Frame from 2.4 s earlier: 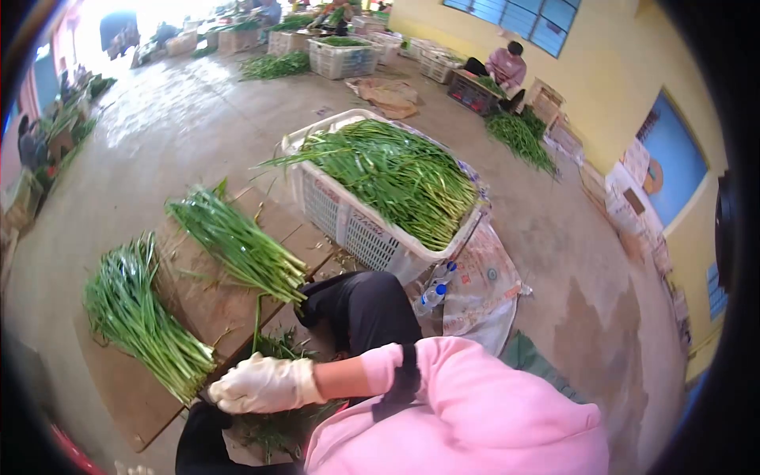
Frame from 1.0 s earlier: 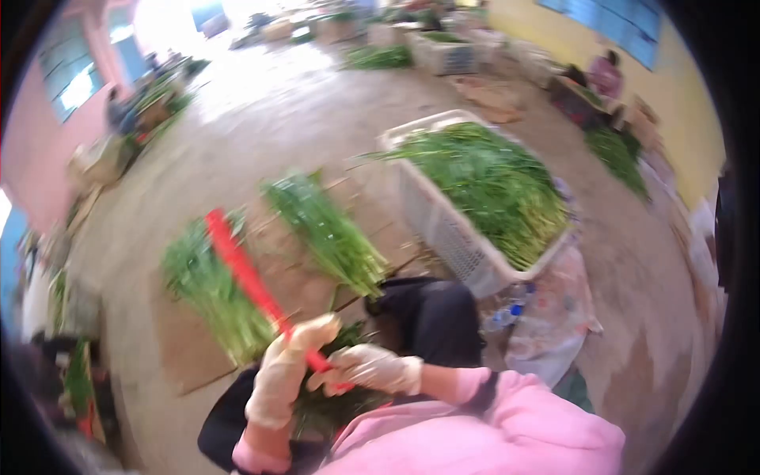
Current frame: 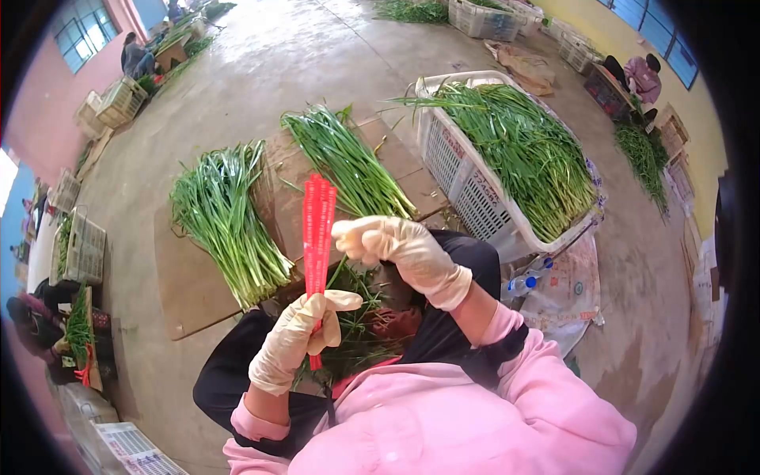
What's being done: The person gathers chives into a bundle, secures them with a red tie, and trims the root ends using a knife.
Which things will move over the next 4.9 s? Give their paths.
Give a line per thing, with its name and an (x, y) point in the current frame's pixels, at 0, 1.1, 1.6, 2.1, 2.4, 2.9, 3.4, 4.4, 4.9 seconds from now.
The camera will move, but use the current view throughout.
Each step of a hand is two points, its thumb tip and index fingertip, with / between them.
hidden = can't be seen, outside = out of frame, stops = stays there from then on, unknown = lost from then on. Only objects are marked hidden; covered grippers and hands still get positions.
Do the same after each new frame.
bunch of red ties: (317, 259) (128, 317) (223, 418) stops
single red tie: hidden (388, 174) (291, 300) (252, 312) (262, 332) (255, 325) (244, 325) (200, 296) (200, 296)
left hand: (319, 295)/(352, 301) (151, 347)/(161, 346) (187, 381)/(176, 385) (280, 327)/(277, 324) (260, 324)/(264, 314) (198, 319)/(214, 311) (182, 296)/(188, 299) (82, 334)/(82, 315) unknown
right hand: (366, 236)/(344, 233) (488, 118)/(466, 112) (265, 221)/(268, 217) (248, 325)/(251, 323) (248, 323)/(226, 285) (319, 328)/(321, 337) (286, 341)/(288, 353) (263, 299)/(253, 278) (265, 196)/(246, 135)

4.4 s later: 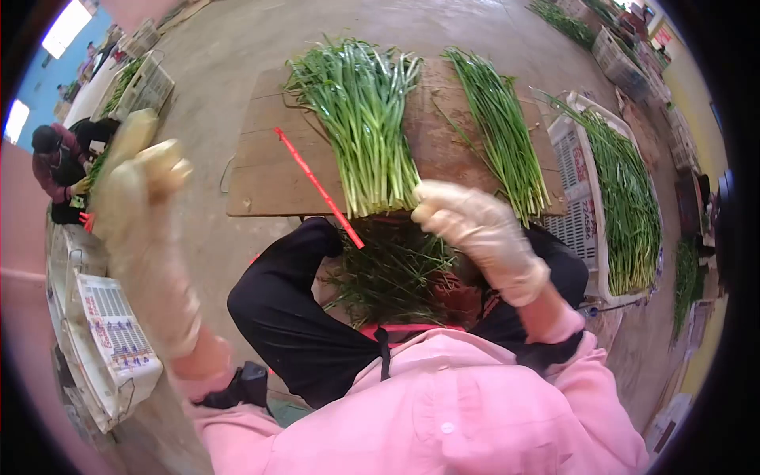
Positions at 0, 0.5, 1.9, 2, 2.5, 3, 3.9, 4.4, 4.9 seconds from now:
large bundle of chives: (362, 127) (362, 127) (362, 127) (362, 127) (362, 127) (362, 127) (412, 144) (429, 178) (424, 180)
right hand: (438, 221)/(427, 191) (623, 152)/(631, 95) (350, 278)/(376, 276) (374, 269)/(392, 266) (462, 152)/(418, 147) (427, 124)/(424, 128) (433, 168)/(416, 165) (448, 217)/(433, 202) (440, 226)/(426, 215)

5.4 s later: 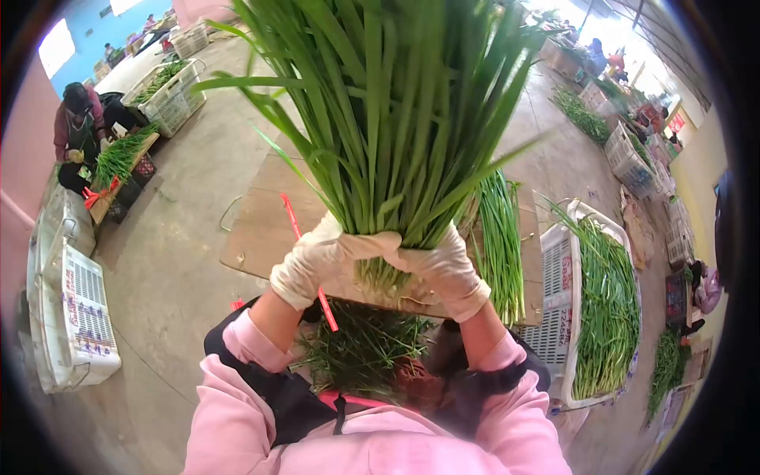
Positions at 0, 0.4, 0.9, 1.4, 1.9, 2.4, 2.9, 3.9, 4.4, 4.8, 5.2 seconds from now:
large bundle of chives: (380, 148) (376, 154) (386, 210) (493, 260) (481, 231) (442, 194) (393, 148) (381, 178) (363, 197) (360, 209) (363, 212)
left hand: (390, 251)/(392, 208) (367, 230)/(371, 207) (362, 216)/(379, 225) (491, 266)/(501, 270) (441, 198)/(454, 203) (403, 189)/(411, 185) (329, 213)/(339, 198) (337, 208)/(354, 189) (329, 217)/(343, 213) (329, 233)/(330, 212) (315, 266)/(305, 198)
right hand: (377, 243)/(390, 200) (353, 239)/(361, 206) (380, 228)/(366, 219) (501, 284)/(487, 271) (470, 223)/(449, 204) (417, 212)/(406, 188) (381, 222)/(381, 193) (313, 218)/(312, 195) (306, 226)/(304, 224) (311, 239)/(314, 233) (311, 237)/(309, 251)

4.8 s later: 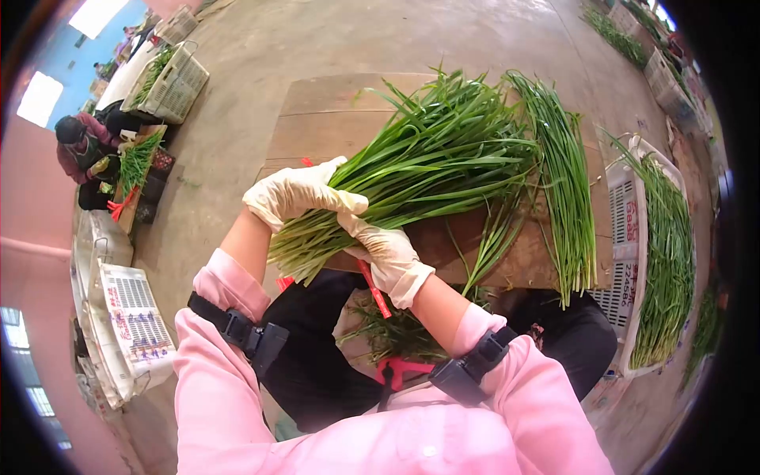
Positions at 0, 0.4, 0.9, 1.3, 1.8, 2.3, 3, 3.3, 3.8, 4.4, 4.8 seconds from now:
single red tie: (365, 271) (365, 271) (365, 271) (341, 241) (342, 247) (341, 256) (305, 217) (309, 211) (300, 213) (292, 212) (325, 208)
large bundle of chives: (401, 175) (406, 174) (398, 178) (394, 177) (391, 182) (387, 180) (375, 179) (358, 183) (341, 190) (335, 191) (353, 189)
left hand: (365, 210)/(364, 174) (355, 251)/(329, 163) (354, 249)/(333, 163) (352, 250)/(327, 163) (345, 265)/(331, 167) (345, 261)/(329, 167) (344, 257)/(342, 191) (321, 220)/(336, 189) (256, 204)/(286, 197) (263, 204)/(293, 204) (317, 180)/(310, 174)
right hand: (344, 217)/(348, 206) (344, 214)/(346, 228) (384, 282)/(359, 257) (360, 252)/(354, 247) (355, 253)/(356, 249) (351, 261)/(350, 253) (327, 225)/(320, 213) (327, 219)/(323, 207) (319, 221)/(314, 211) (328, 224)/(332, 215) (332, 225)/(332, 213)

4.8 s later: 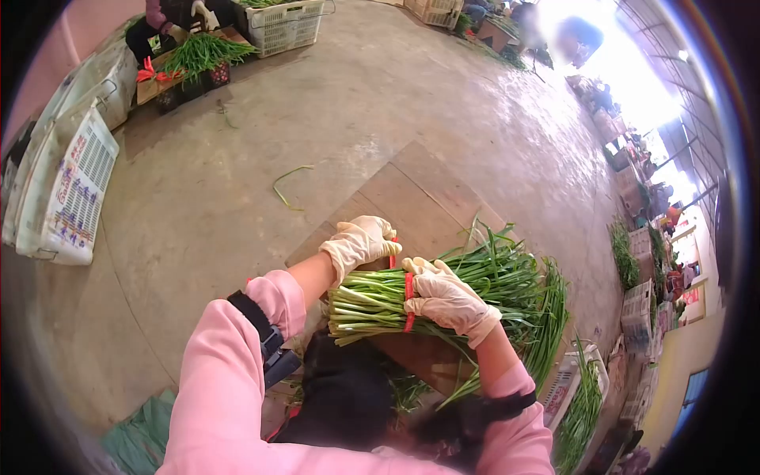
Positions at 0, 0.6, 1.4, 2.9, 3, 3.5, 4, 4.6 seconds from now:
single red tie: (408, 290) (408, 294) (408, 310) (462, 330) (461, 330) (450, 338) (473, 320) hidden
left hand: (398, 251)/(386, 237) (410, 266)/(406, 266) (411, 280)/(409, 278) (469, 326)/(470, 321) (469, 324)/(472, 320) (470, 324)/(470, 321) (471, 320)/(475, 316) (474, 325)/(472, 325)
right hand: (406, 308)/(404, 294) (406, 305)/(408, 296) (400, 294)/(402, 287) (505, 359)/(515, 346) (510, 355)/(517, 344) (491, 339)/(487, 340) (498, 449)/(502, 451) (476, 353)/(481, 355)

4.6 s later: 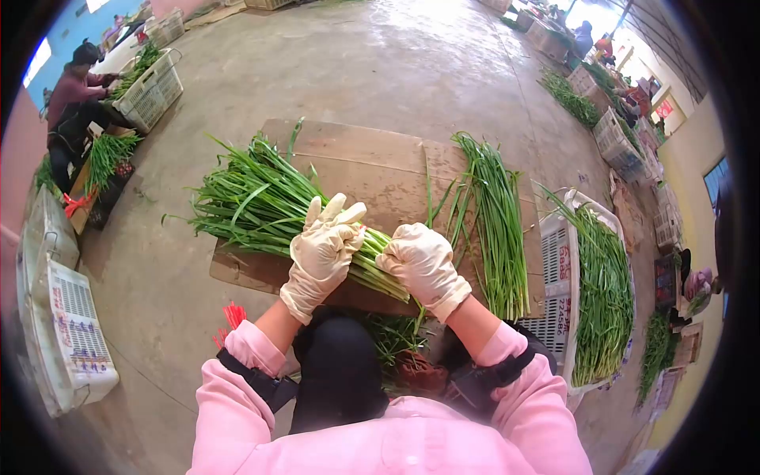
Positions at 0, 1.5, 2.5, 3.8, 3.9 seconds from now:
single red tie: hidden (174, 168) (385, 260) (383, 233) (378, 233)
large bundle of chives: (297, 222) (171, 170) (342, 230) (320, 213) (316, 211)
left hand: (359, 236)/(356, 236) (121, 168)/(126, 146) (401, 232)/(395, 234) (398, 241)/(389, 209) (395, 248)/(378, 211)
right hand: (380, 260)/(389, 259) (480, 267)/(481, 241) (407, 274)/(423, 216) (365, 268)/(383, 220) (367, 263)/(391, 210)

